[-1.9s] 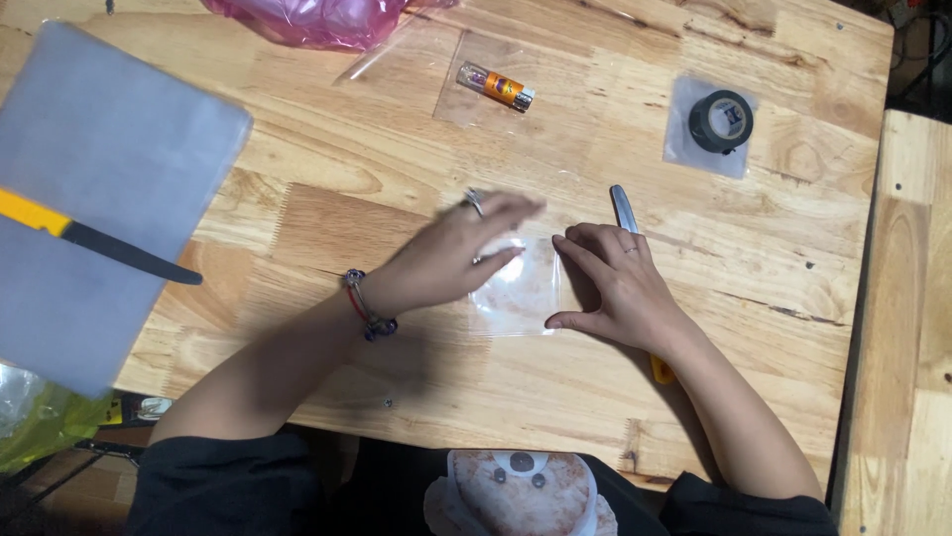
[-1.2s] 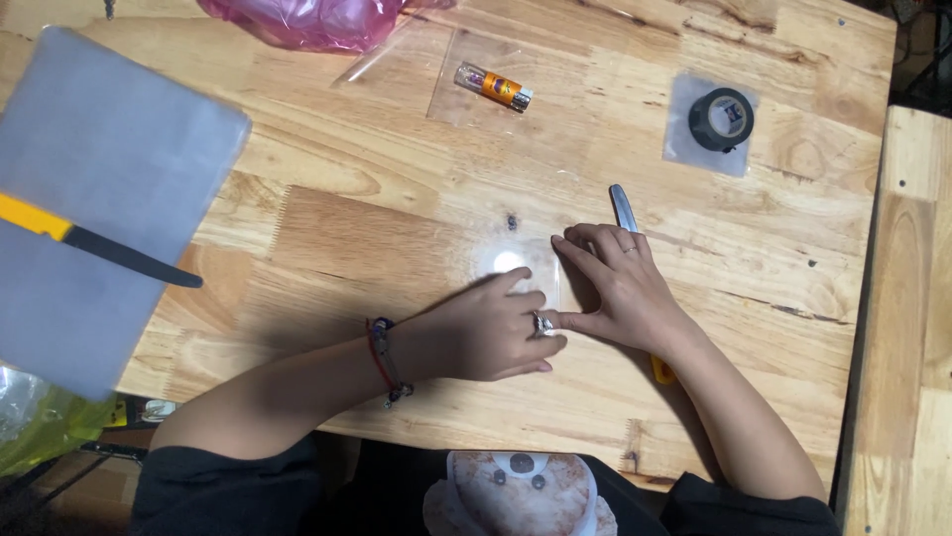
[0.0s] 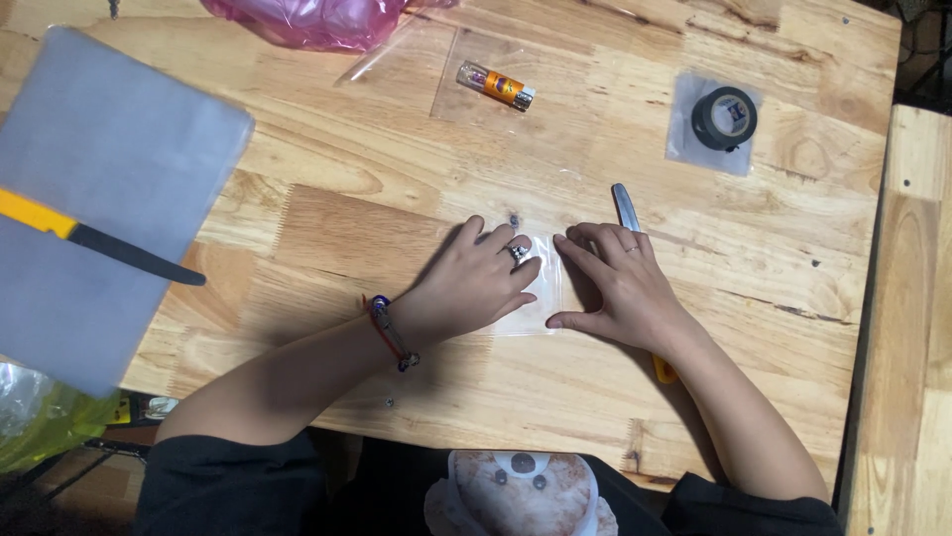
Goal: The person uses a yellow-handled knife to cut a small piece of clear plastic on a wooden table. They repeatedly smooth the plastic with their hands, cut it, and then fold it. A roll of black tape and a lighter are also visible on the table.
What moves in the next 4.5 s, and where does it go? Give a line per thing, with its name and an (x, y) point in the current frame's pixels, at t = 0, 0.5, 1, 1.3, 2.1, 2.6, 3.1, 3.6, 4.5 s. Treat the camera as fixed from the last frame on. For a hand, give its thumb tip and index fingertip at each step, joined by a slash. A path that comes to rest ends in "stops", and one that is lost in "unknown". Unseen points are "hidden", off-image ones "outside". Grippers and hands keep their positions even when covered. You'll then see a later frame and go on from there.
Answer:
yellow-handled knife: (643, 283) (643, 283) (643, 283) (641, 290) (625, 355) (595, 332) (595, 330) (597, 333) (571, 302)
small clear plastic piece: (524, 287) (522, 285) (528, 272) (519, 256) stops
left hand: (537, 300)/(531, 265) (533, 308)/(557, 297) (538, 310)/(558, 283) (537, 289)/(554, 259) (538, 282)/(555, 249) stops
right hand: (550, 327)/(558, 240) (549, 327)/(558, 239) (598, 330)/(617, 209) (630, 325)/(642, 269) (636, 385)/(624, 351) (599, 355)/(593, 333) (604, 355)/(596, 332) (605, 359)/(597, 338) (572, 328)/(570, 305)

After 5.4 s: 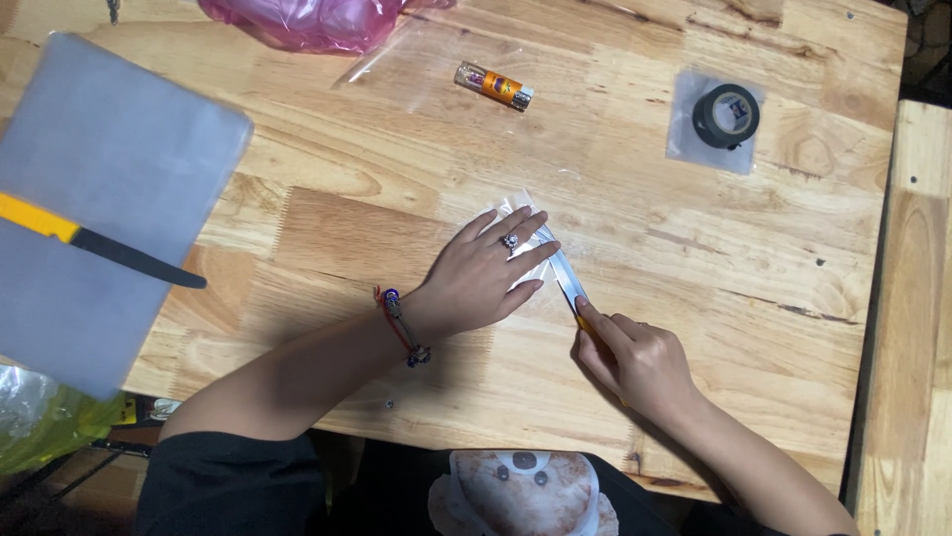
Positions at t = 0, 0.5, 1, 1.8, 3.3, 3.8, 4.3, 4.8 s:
yellow-handled knife: (577, 305) (579, 308) (572, 302) (565, 290) (564, 283) (570, 283) (576, 288) (631, 263)
left hand: (542, 283)/(556, 245) (538, 283)/(557, 246) (539, 285)/(547, 229) (544, 295)/(531, 202) (547, 294)/(517, 194) stops
right hand: (588, 335)/(578, 310) (590, 339)/(581, 314) (576, 329)/(571, 304) (569, 316)/(573, 276) (571, 318)/(602, 324) (574, 321)/(610, 327) (582, 324)/(613, 328) (608, 305)/(625, 312)

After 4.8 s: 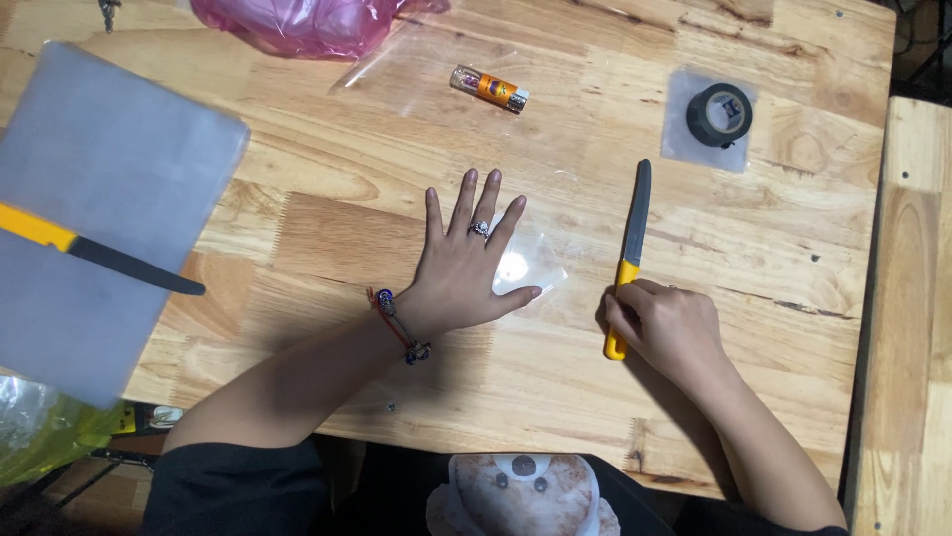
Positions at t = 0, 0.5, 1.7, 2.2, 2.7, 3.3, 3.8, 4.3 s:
small clear plastic piece: (524, 265) (528, 267) (543, 296) (637, 246) (760, 111) (716, 109) (717, 107) (711, 116)
roll of black tape: (718, 115) (718, 115) (718, 115) (718, 115) (718, 115) (718, 115) (721, 115) (820, 90)
left hand: (538, 292)/(519, 199) (539, 313)/(557, 263) unknown
right hand: (608, 304)/(624, 311) (559, 307)/(555, 283) (561, 323)/(560, 288) (641, 264)/(652, 272) (820, 100)/(812, 122) (762, 131)/(759, 116) (712, 147)/(731, 128) (811, 119)/(821, 109)

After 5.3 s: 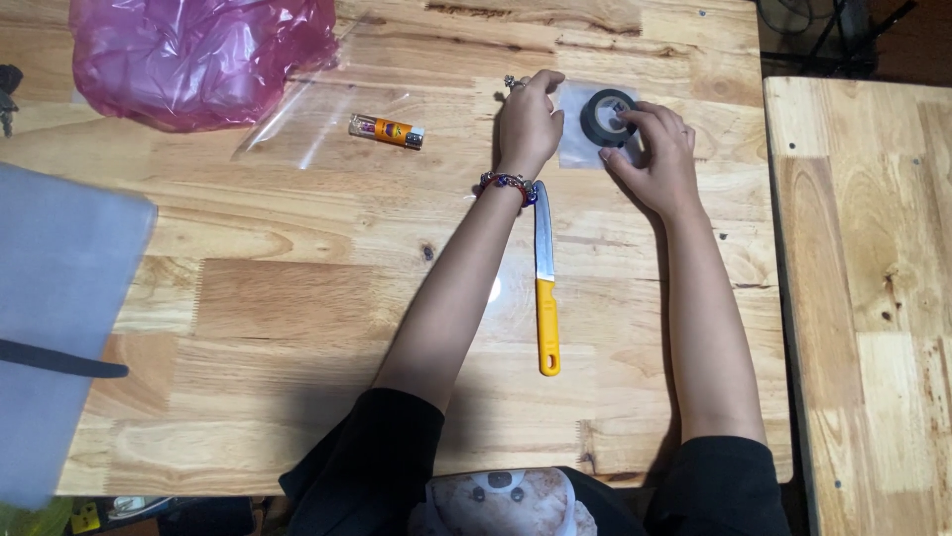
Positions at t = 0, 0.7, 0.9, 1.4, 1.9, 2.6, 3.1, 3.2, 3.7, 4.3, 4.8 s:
small clear plastic piece: (350, 130) (350, 130) (350, 130) (350, 130) (350, 130) (382, 114) (412, 189) (419, 205) (453, 290) (420, 312) (416, 315)
left hand: (554, 114)/(562, 80) (566, 93)/(572, 71) (580, 124)/(590, 102) (580, 123)/(566, 82) (547, 84)/(531, 47) (400, 98)/(388, 101) (343, 6)/outside (380, 12)/outside (435, 296)/(439, 250) (421, 311)/(417, 285) (424, 311)/(407, 264)
right hand: (607, 153)/(620, 119) (631, 145)/(642, 99) (651, 141)/(657, 93) (644, 146)/(652, 94) (641, 146)/(644, 99) (641, 146)/(639, 105) (710, 111)/(728, 71) (702, 119)/(703, 82) (485, 266)/(490, 267) (440, 291)/(451, 306) (451, 299)/(436, 303)

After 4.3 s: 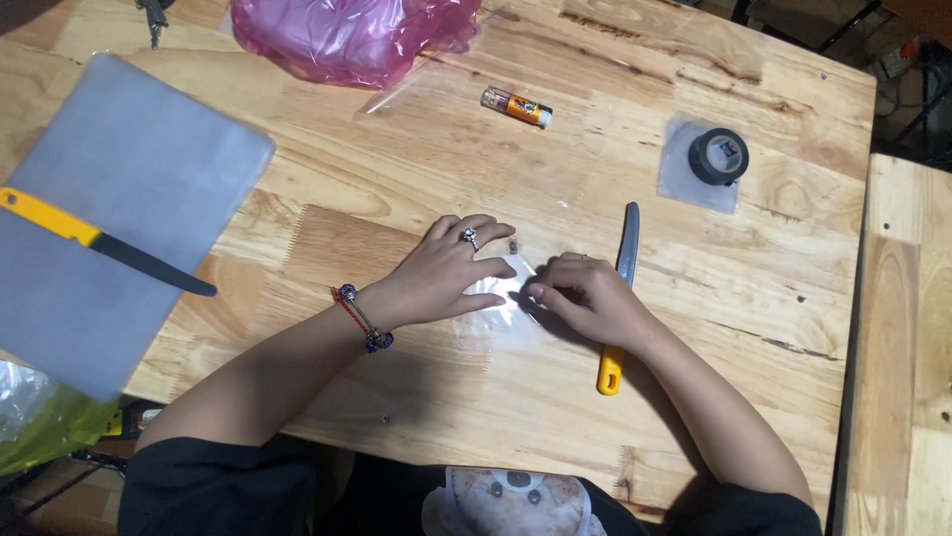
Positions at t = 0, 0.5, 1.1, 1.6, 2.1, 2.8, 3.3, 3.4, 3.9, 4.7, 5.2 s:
small clear plastic piece: (503, 302) (499, 304) (502, 301) (494, 294) (492, 292) stops
left hand: (501, 301)/(502, 275) (504, 302)/(497, 253) (469, 232)/(495, 204) (522, 422)/(539, 351) (520, 419)/(527, 336) (518, 414)/(519, 330) (523, 378)/(525, 326) (523, 380)/(523, 324) (524, 376)/(530, 318) (528, 376)/(525, 315) (530, 354)/(527, 314)
right hand: (531, 286)/(535, 303) (539, 296)/(522, 297) (524, 315)/(519, 295) (527, 319)/(516, 287) (523, 326)/(514, 282) (525, 331)/(511, 281) (521, 333)/(513, 283) (520, 334)/(513, 284) (521, 332)/(512, 284) (528, 302)/(535, 278) (530, 330)/(531, 262)

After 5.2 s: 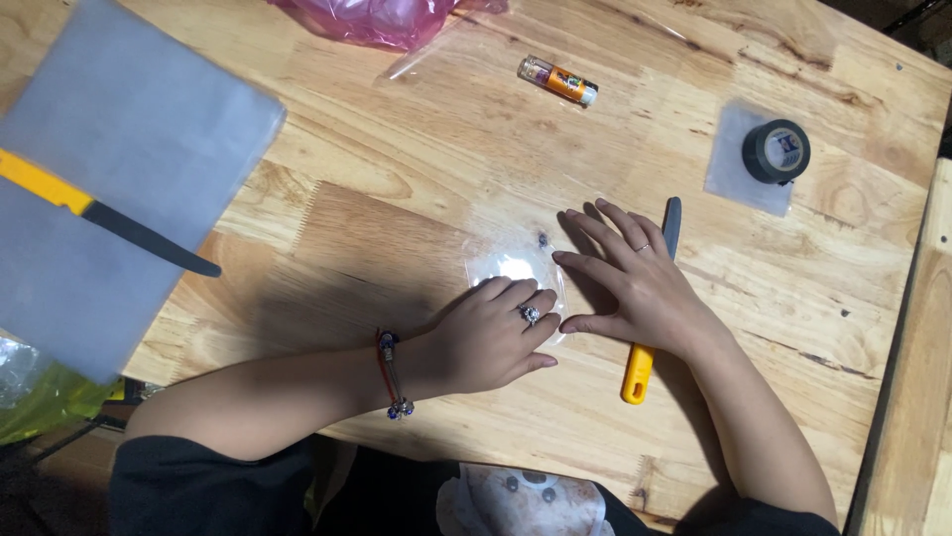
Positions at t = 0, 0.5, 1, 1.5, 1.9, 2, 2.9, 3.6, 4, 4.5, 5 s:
yellow-handled knife: (653, 301) (653, 301) (653, 301) (655, 304) (638, 416) (626, 446) (588, 404) (594, 410) (576, 390) (584, 387) (584, 392)
small clear plastic piece: (515, 283) (518, 290) (529, 294) stops
left hand: (556, 361)/(554, 317) (548, 332)/(560, 303) (544, 337)/(557, 292) (545, 341)/(569, 290) stops
right hand: (557, 334)/(563, 261) (560, 348)/(560, 259) (561, 352)/(560, 257) (626, 332)/(661, 274) (639, 450)/(640, 412) (634, 479)/(631, 441) (596, 429)/(589, 394) (599, 439)/(594, 406) (585, 422)/(578, 387) (592, 416)/(586, 382) (594, 426)/(586, 392)

